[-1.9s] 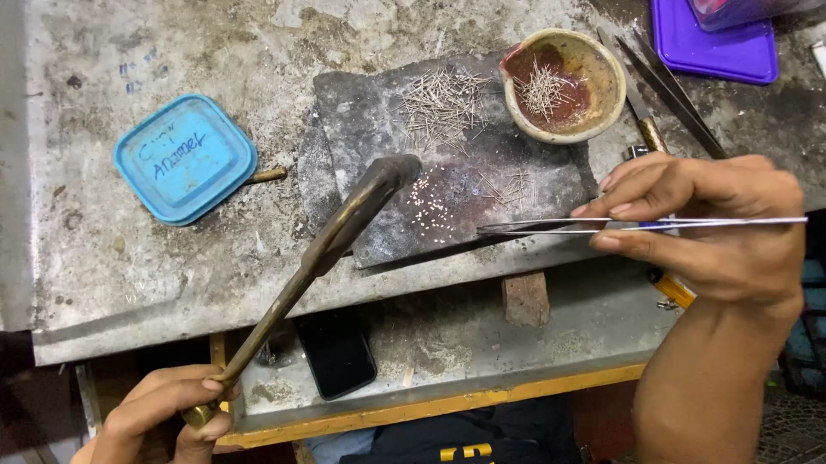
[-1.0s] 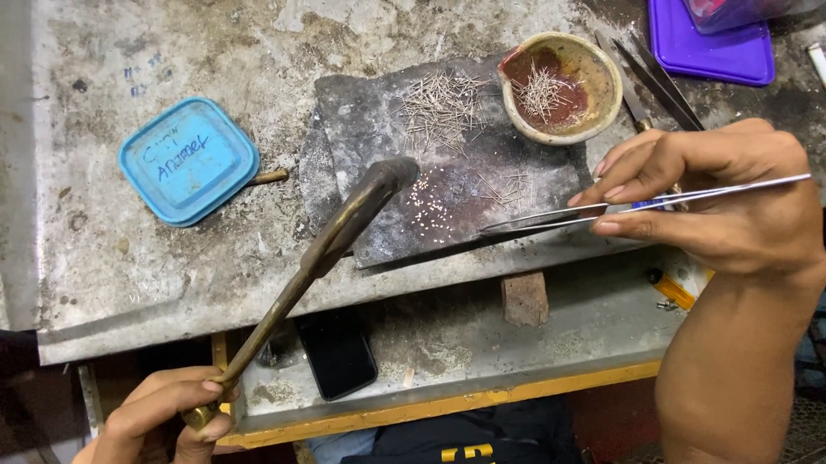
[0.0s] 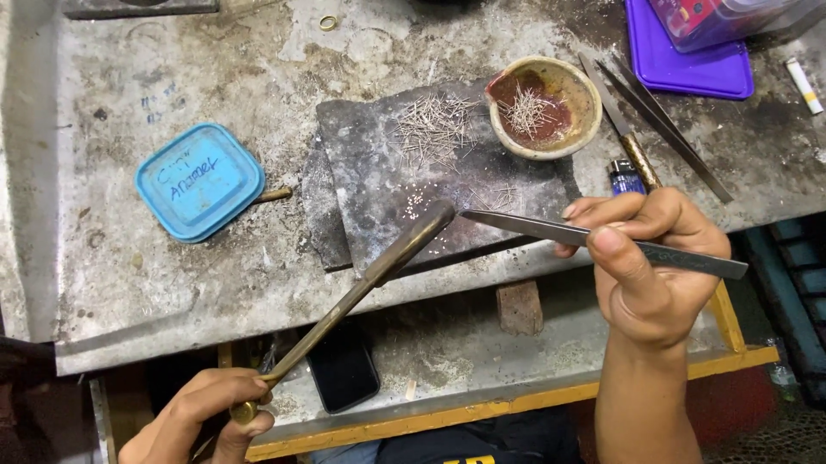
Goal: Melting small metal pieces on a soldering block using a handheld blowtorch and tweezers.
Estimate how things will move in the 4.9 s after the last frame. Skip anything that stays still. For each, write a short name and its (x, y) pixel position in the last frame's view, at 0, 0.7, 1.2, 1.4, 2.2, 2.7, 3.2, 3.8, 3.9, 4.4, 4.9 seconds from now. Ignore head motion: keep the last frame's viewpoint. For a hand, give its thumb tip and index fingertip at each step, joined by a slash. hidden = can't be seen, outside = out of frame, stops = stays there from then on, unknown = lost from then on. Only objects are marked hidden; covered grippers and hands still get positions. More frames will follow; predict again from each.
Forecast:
brass blowtorch: (354, 296) (341, 316) (345, 310) (347, 309) (352, 314) (346, 304) (345, 303) (349, 303) (350, 302) (343, 308) (309, 295)
long flat steel tweezers: (601, 241) (586, 231) (581, 232) (581, 231) (590, 232) (579, 229) (574, 229) (573, 232) (572, 232) (583, 227) (633, 176)
left hand: (263, 402)/(259, 382) (254, 432)/(247, 401) (253, 413)/(254, 392) (256, 410)/(254, 389) (256, 416)/(256, 400) (251, 411)/(249, 391) (255, 404)/(251, 388) (257, 404)/(251, 385) (255, 405)/(254, 385) (255, 411)/(247, 394) (234, 439)/(227, 410)
right hand: (599, 234)/(628, 240) (576, 221)/(603, 232) (570, 220)/(597, 232) (570, 220)/(594, 231) (579, 222)/(605, 233) (567, 217)/(595, 230) (562, 217)/(591, 229) (560, 219)/(589, 230) (560, 222)/(590, 231) (576, 215)/(599, 223) (606, 151)/(649, 173)

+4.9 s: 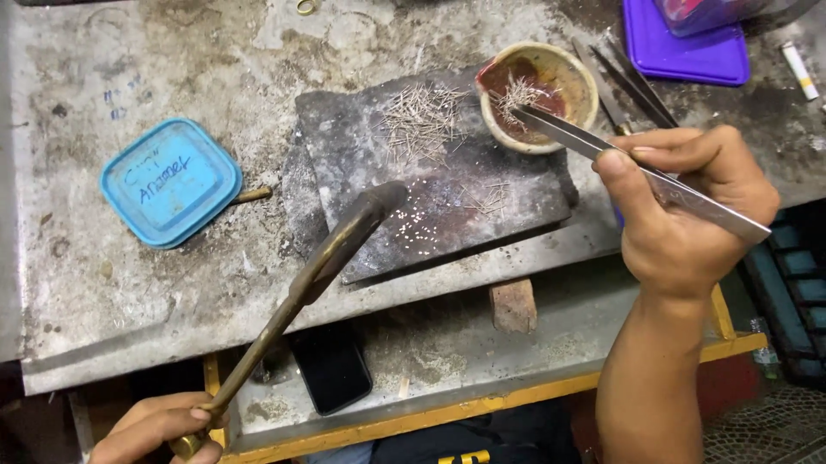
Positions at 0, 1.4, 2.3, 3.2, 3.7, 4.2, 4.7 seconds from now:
brass blowtorch: (297, 296) (301, 303) (332, 296) (334, 308) (337, 301) (338, 300) (307, 297)
long flat steel tweezers: (635, 170) (584, 251) (605, 265) (564, 232) (562, 232) (560, 231) (635, 190)
left hand: (223, 450)/(214, 421) (224, 443)/(214, 414) (243, 415)/(234, 397) (239, 421)/(234, 404) (239, 416)/(239, 399) (242, 413)/(239, 396) (221, 415)/(215, 399)
right hand: (607, 144)/(651, 166) (537, 231)/(576, 248) (597, 257)/(625, 268) (549, 217)/(580, 232) (546, 219)/(577, 230) (542, 219)/(575, 233) (631, 173)/(657, 187)

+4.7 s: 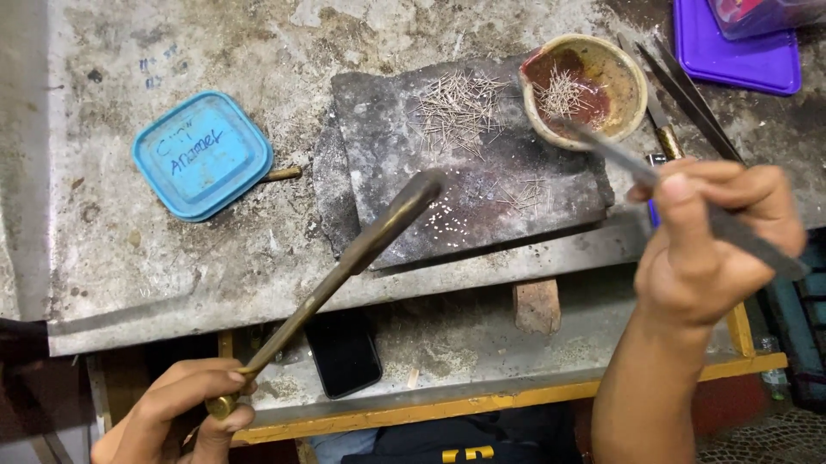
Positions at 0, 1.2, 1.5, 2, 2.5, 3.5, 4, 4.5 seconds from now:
brass blowtorch: (330, 284) (312, 284) (312, 283) (313, 290) (337, 298) (355, 299) (374, 283) (387, 278)
long flat steel tweezers: (678, 196) (647, 193) (654, 169) (674, 146) (621, 209) (617, 211) (627, 210) (630, 211)
left hand: (242, 395)/(236, 379) (215, 411)/(213, 393) (208, 414)/(211, 390) (212, 418)/(209, 398) (236, 419)/(232, 394) (253, 406)/(253, 386) (275, 384)/(268, 373) (283, 377)/(279, 363)
right hand: (676, 178)/(701, 194) (612, 172)/(641, 197) (606, 151)/(645, 172) (611, 135)/(661, 156) (612, 206)/(636, 207) (610, 208)/(632, 209) (622, 204)/(642, 209) (623, 205)/(644, 210)

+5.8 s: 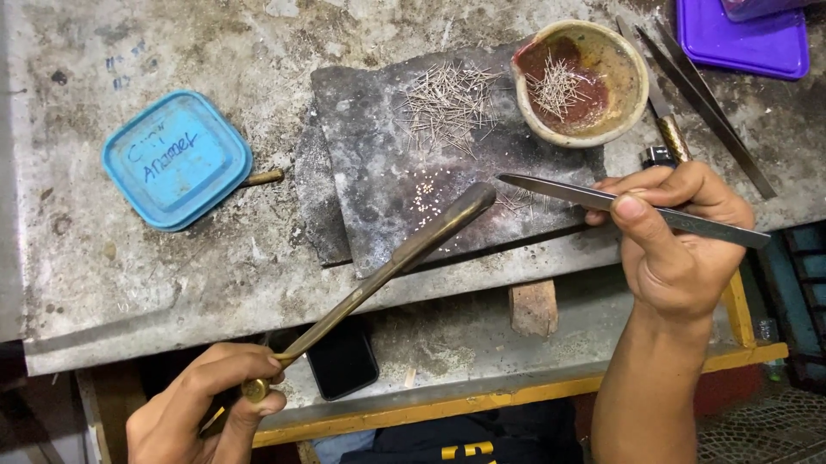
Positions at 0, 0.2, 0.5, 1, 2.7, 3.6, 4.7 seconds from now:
brass blowtorch: (379, 277) (353, 280) (307, 272) (303, 280) (331, 287) hidden (328, 306)
long flat steel tweezers: (631, 209) (651, 200) (715, 140) (682, 215) (651, 264) (611, 222) (588, 226)
left hand: (275, 377)/(272, 366) (257, 397)/(252, 373) (228, 423)/(223, 383) (235, 419)/(224, 392) (246, 411)/(247, 384) unknown
right hand: (620, 199)/(638, 206) (650, 192)/(667, 201) (692, 114)/(719, 131) (623, 223)/(670, 209) (637, 255)/(667, 265) (597, 210)/(627, 221) (572, 217)/(599, 225)

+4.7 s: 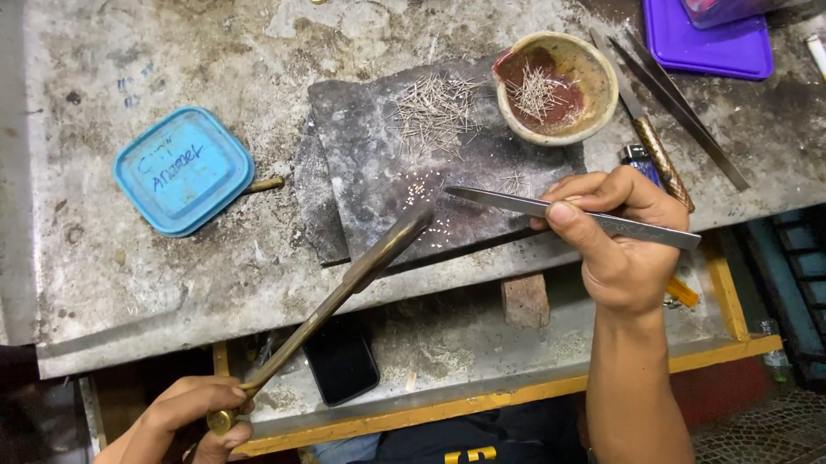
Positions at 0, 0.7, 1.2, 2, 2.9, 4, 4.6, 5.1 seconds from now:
brass blowtorch: (330, 303) (334, 300) (339, 297) (286, 293) (338, 291) (360, 278) stops
long flat steel tweezers: (570, 215) (566, 217) (566, 216) (665, 217) (612, 261) (591, 222) stops
left hand: (241, 415)/(237, 391) (248, 409)/(240, 388) (247, 404)/(243, 388) (222, 439)/(211, 409) (253, 402)/(248, 383) (274, 377)/(268, 365) stops
right hand: (555, 207)/(581, 214) (551, 206)/(577, 214) (551, 207)/(573, 213) (630, 190)/(667, 199) (592, 243)/(621, 261) (575, 206)/(601, 222) stops

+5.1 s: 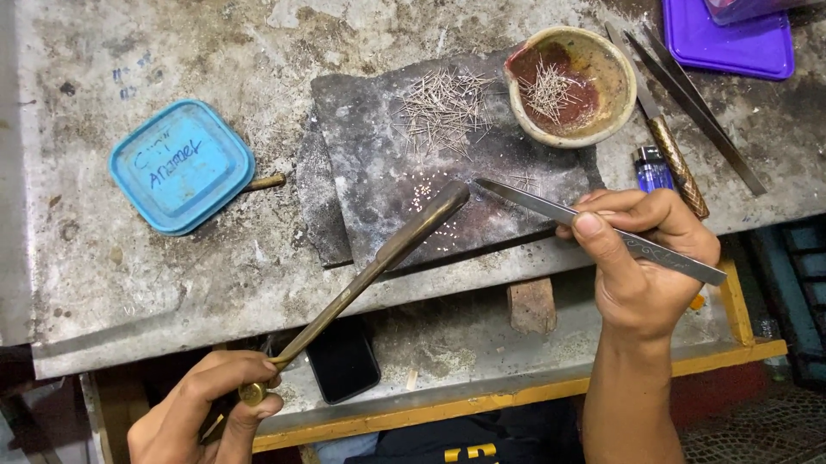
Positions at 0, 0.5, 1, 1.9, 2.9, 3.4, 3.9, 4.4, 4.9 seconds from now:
brass blowtorch: (363, 280) (344, 281) (333, 288) (369, 290) (353, 264) (356, 261) (354, 264) (312, 276) (309, 278)
long flat steel tweezers: (599, 229) (684, 197) (643, 265) (626, 282) (592, 222) (587, 221) (595, 219) (716, 210) (676, 231)
left hand: (274, 381)/(268, 372) (253, 400)/(248, 379) (248, 413)/(237, 391) (275, 398)/(268, 385) (269, 367)/(262, 355) (272, 365)/(265, 353) (267, 373)/(260, 358) (224, 407)/(231, 389) (231, 414)/(230, 391)
right hand: (581, 214)/(609, 231) (669, 176)/(689, 198) (598, 256)/(643, 263) (607, 272)/(641, 282) (574, 205)/(604, 222) (570, 206)/(599, 223) (583, 207)/(609, 224) (696, 184)/(724, 212) (641, 204)/(674, 225)

